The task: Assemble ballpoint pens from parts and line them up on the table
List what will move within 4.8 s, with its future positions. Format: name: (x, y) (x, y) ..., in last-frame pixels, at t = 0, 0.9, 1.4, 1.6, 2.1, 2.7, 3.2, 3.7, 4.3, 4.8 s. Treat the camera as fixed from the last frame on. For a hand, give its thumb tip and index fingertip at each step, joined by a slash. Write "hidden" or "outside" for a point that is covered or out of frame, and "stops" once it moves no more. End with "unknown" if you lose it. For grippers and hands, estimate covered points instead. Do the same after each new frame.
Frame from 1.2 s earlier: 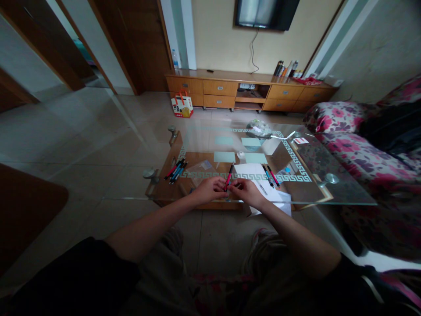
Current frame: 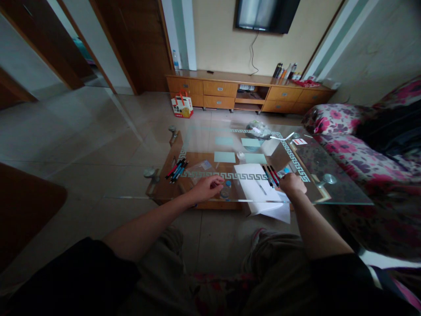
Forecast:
pink pen barrel: (173, 170) (170, 168) (169, 167) (169, 167) (175, 160) (222, 178) (221, 182) stops
left hand: (223, 188)/(224, 183) (183, 168)/(184, 163) (175, 169)/(171, 168) (173, 169)/(170, 167) (175, 162)/(178, 156) (218, 182)/(225, 177) (222, 185)/(225, 182) (222, 186)/(222, 184) (224, 185)/(224, 184) (224, 184)/(225, 183)
right hand: (281, 180)/(285, 179) (264, 177)/(264, 176) (251, 181)/(253, 183) (250, 182)/(252, 184) (245, 184)/(245, 187) (238, 174)/(234, 184) (232, 178)/(232, 188) stops

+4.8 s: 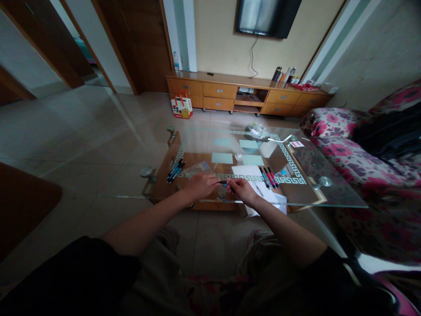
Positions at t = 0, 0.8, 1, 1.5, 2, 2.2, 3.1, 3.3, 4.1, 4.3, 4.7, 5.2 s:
black pen cap: hidden hidden hidden (237, 183) (238, 183) (238, 182) (250, 179) (250, 179) (239, 183) (235, 184) stops
right hand: (227, 178)/(228, 189) (226, 181)/(227, 183) (229, 178)/(230, 187) (228, 182)/(229, 182) (229, 181)/(230, 184) (229, 181)/(230, 182) (248, 180)/(246, 178) (248, 178)/(246, 176) (226, 184)/(229, 193) (226, 184)/(229, 190) stops

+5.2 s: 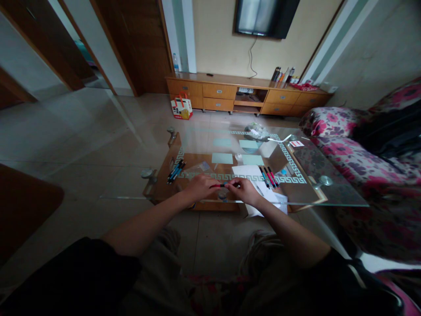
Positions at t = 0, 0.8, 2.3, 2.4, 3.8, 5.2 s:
black pen cap: (236, 184) (236, 184) (236, 184) (236, 184) (237, 182) (258, 175)
right hand: (227, 185)/(228, 188) (227, 185)/(227, 187) (227, 185)/(228, 185) (227, 185)/(228, 185) (229, 185)/(229, 183) (258, 175)/(254, 171)

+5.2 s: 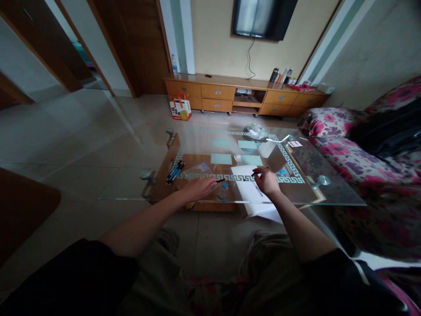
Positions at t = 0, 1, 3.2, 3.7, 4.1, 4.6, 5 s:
pink pen barrel: (214, 183) (214, 183) (217, 172) (218, 174) (220, 176) (222, 177) (223, 181)
black pen grip section: (221, 181) (220, 181) (224, 167) (226, 172) (227, 175) (229, 178) (230, 180)
left hand: (216, 184)/(215, 186) (216, 184)/(215, 185) (220, 175)/(221, 175) (219, 177)/(221, 177) (220, 178)/(221, 178) (223, 179)/(225, 179) (226, 182)/(227, 183)

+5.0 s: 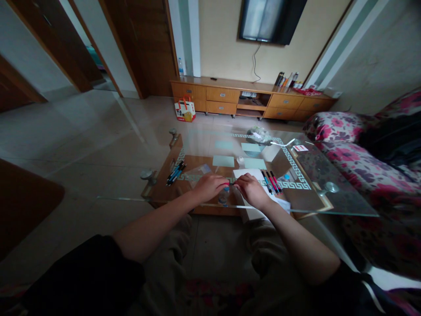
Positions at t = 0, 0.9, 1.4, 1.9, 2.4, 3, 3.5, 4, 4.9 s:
black pen grip section: (232, 183) (232, 184) (231, 183) (231, 184) (231, 184) (232, 183) (235, 181) (238, 177) (255, 180)
right hand: (235, 186)/(235, 188) (236, 186)/(234, 184) (236, 186)/(235, 183) (236, 186)/(236, 185) (235, 187)/(236, 185) (236, 186)/(235, 182) (238, 183)/(237, 181) (243, 178)/(242, 176) (254, 180)/(253, 178)

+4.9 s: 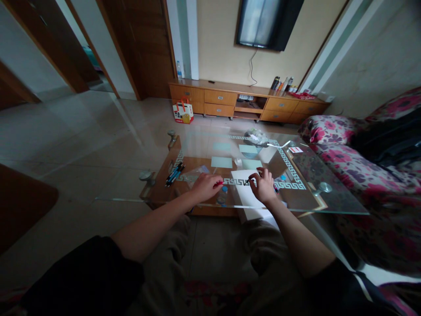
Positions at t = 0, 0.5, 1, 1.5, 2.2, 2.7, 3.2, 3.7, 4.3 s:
right hand: (251, 180)/(251, 178) (250, 181)/(250, 179) (251, 178)/(252, 171) (235, 192)/(229, 178) (233, 194)/(228, 176) (242, 180)/(241, 172) (246, 180)/(243, 174) (249, 178)/(249, 173) (242, 185)/(242, 181)

